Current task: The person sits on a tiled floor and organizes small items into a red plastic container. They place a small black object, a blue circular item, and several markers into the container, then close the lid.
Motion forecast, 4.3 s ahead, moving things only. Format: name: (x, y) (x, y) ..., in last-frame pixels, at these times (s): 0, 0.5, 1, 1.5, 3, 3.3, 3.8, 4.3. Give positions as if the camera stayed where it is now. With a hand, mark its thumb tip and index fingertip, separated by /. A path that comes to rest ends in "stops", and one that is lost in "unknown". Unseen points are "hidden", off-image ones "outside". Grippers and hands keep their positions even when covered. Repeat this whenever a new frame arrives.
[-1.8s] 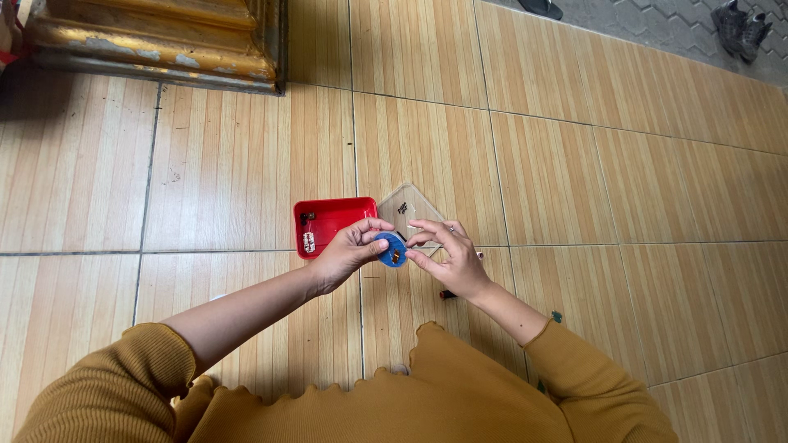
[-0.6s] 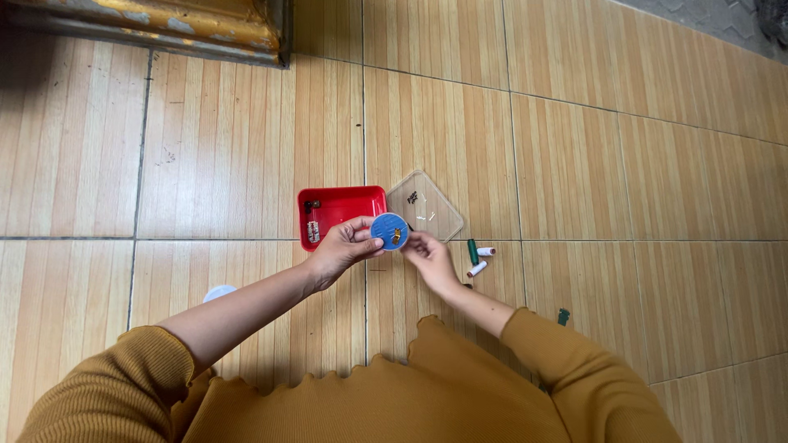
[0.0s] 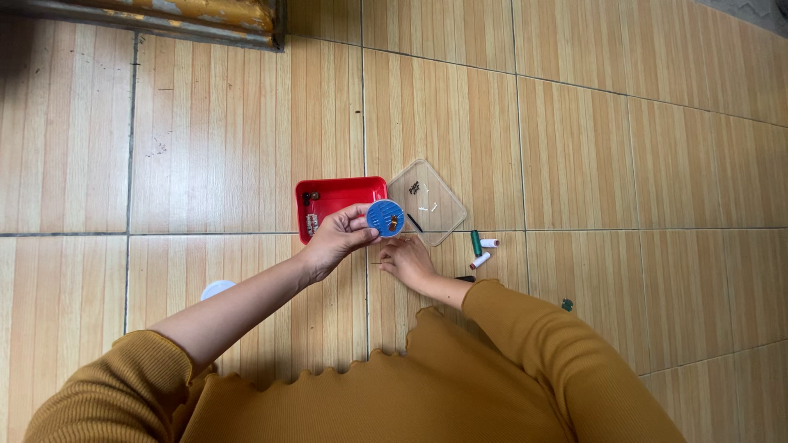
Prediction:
round blue needle case: (385, 218) (383, 219) (382, 217) (377, 219) (377, 219) (383, 224) (387, 233) (387, 236)
left hand: (373, 229)/(380, 210) (372, 229)/(379, 211) (372, 227)/(378, 212) (367, 228)/(372, 211) (365, 231)/(371, 215) (370, 234)/(377, 219) (374, 242)/(383, 227) (375, 245)/(384, 228)
right hand: (380, 270)/(386, 260) (384, 265)/(383, 258) (374, 269)/(375, 260) (374, 265)/(373, 259) (419, 242)/(412, 239) (438, 222)/(435, 218) (438, 223)/(437, 219) (428, 231)/(427, 227)

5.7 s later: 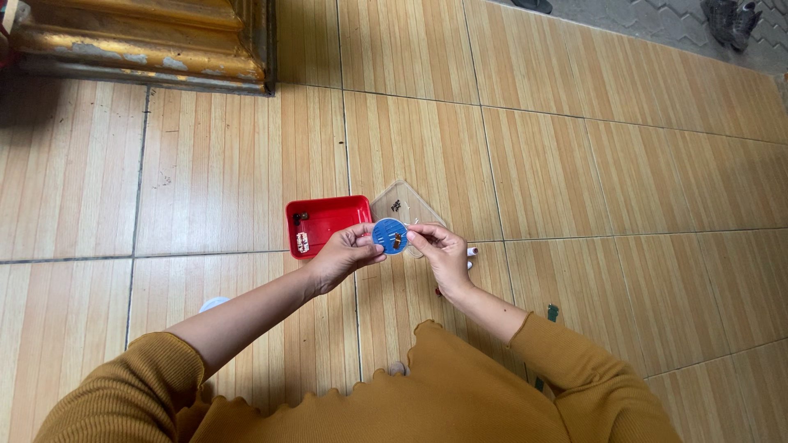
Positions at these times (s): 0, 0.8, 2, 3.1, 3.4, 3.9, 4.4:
round blue needle case: (390, 236) (387, 234) (383, 230) (380, 227) (379, 230) (375, 229) (364, 212)
left hand: (378, 246)/(385, 232) (375, 239)/(381, 227) (373, 236)/(377, 227) (369, 234)/(373, 226) (368, 236)/(371, 227) (366, 236)/(369, 226) (356, 222)/(358, 209)
right hand: (411, 236)/(409, 231) (408, 239)/(403, 232) (380, 282)/(379, 277) (361, 273)/(361, 265) (366, 274)/(358, 266) (360, 278)/(362, 269) (376, 231)/(371, 225)

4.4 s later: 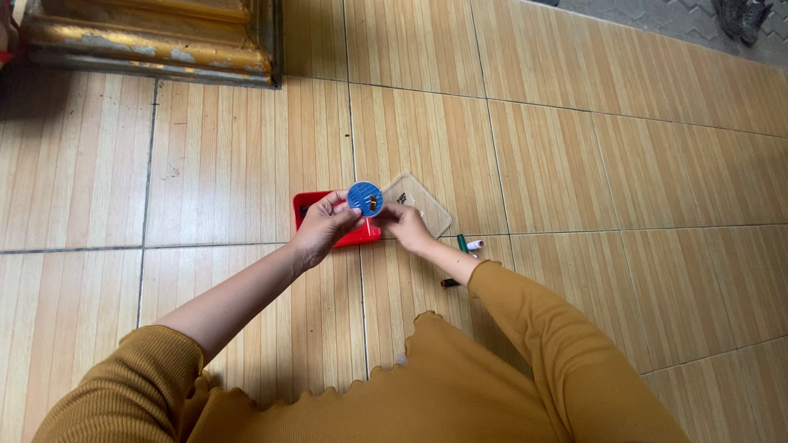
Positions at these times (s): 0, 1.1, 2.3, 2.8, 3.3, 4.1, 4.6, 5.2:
round blue needle case: (364, 199) (363, 202) (370, 209) (371, 208) (372, 211) (364, 210) (356, 220) (361, 223)
left hand: (356, 209)/(358, 196) (354, 209)/(356, 198) (361, 217)/(365, 207) (360, 217)/(366, 206) (362, 220)/(368, 210) (335, 199)/(344, 193) (316, 197)/(315, 193) (298, 214)/(298, 207)
right hand: (377, 220)/(372, 213) (401, 199)/(405, 177) (393, 207)/(396, 196) (393, 207)/(396, 190) (392, 211)/(394, 196) (380, 216)/(383, 200) (369, 215)/(367, 208) (370, 205)/(368, 209)

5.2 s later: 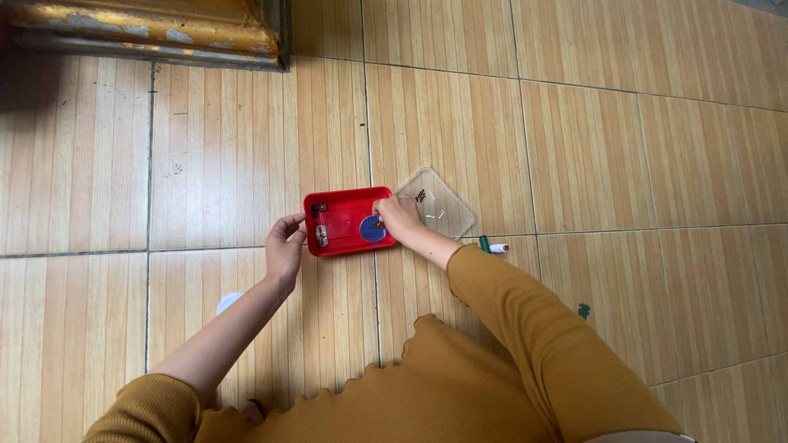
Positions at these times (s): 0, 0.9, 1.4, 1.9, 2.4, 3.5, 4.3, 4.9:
black thread spool: (461, 287) (461, 287) (461, 287) (457, 286) (445, 275) (352, 228) (352, 226) (354, 214)
left hand: (304, 226)/(305, 217) (315, 242)/(307, 228) (315, 241)/(314, 224) (307, 253)/(307, 238) (309, 253)/(310, 236) (336, 239)/(338, 229) (337, 232)/(339, 226) (334, 227)/(332, 214)
right hand: (382, 212)/(380, 215) (398, 209)/(395, 206) (447, 249)/(444, 249) (465, 294)/(462, 278) (450, 285)/(442, 276) (370, 233)/(366, 224) (368, 236)/(363, 222) (357, 223)/(355, 211)

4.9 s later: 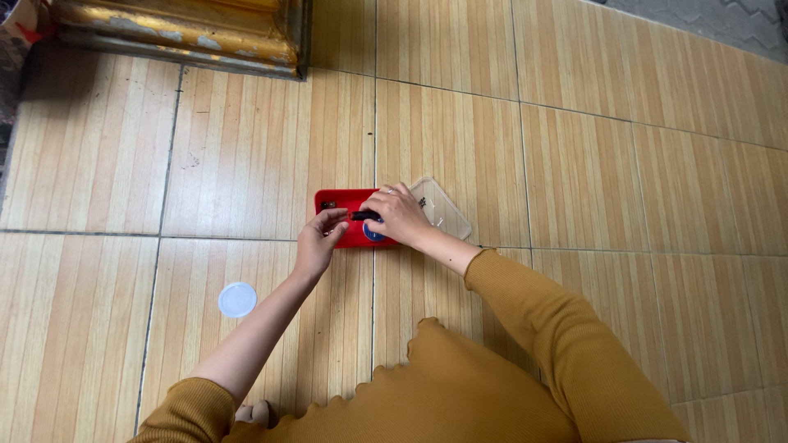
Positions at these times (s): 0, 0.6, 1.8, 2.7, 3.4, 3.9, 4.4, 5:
black thread spool: (364, 215) (375, 204) stops
white thread spool: hidden hidden (487, 248) (445, 199) (395, 209) (385, 212) (374, 208) (376, 206)
left hand: (346, 225)/(344, 212) (326, 239)/(328, 229) (391, 220)/(396, 209) (377, 226)/(381, 217) (352, 231)/(355, 222) (337, 234)/(341, 225) (325, 239)/(330, 230) (334, 232)/(340, 224)
right hand: (367, 222)/(366, 211) (380, 207)/(381, 201) (486, 261)/(490, 242) (457, 207)/(460, 196) (406, 218)/(408, 207) (393, 219)/(395, 210) (379, 214)/(382, 203) (394, 212)/(396, 201)

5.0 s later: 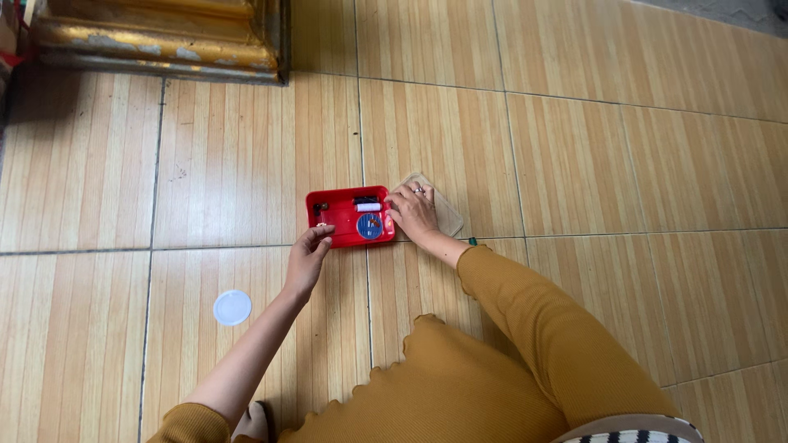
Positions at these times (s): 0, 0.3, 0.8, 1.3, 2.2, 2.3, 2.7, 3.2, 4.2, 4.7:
white thread spool: hidden hidden hidden (492, 262) (483, 278) (463, 282) (412, 245) (390, 249) (373, 214) (369, 216)
left hand: (328, 237)/(333, 228) (347, 229)/(351, 220) (355, 217)/(359, 207) (363, 218)/(366, 209) (364, 222)/(367, 212) (365, 222)/(368, 212) (396, 257)/(395, 247) (390, 254)/(390, 247) (337, 256)/(326, 247) (329, 262)/(320, 252)
right hand: (387, 213)/(388, 201) (406, 214)/(407, 203) (461, 232)/(463, 222) (481, 274)/(500, 246) (471, 288)/(492, 268) (451, 294)/(471, 286) (404, 268)/(416, 234) (399, 266)/(398, 236) (378, 214)/(379, 206) (378, 214)/(380, 207)

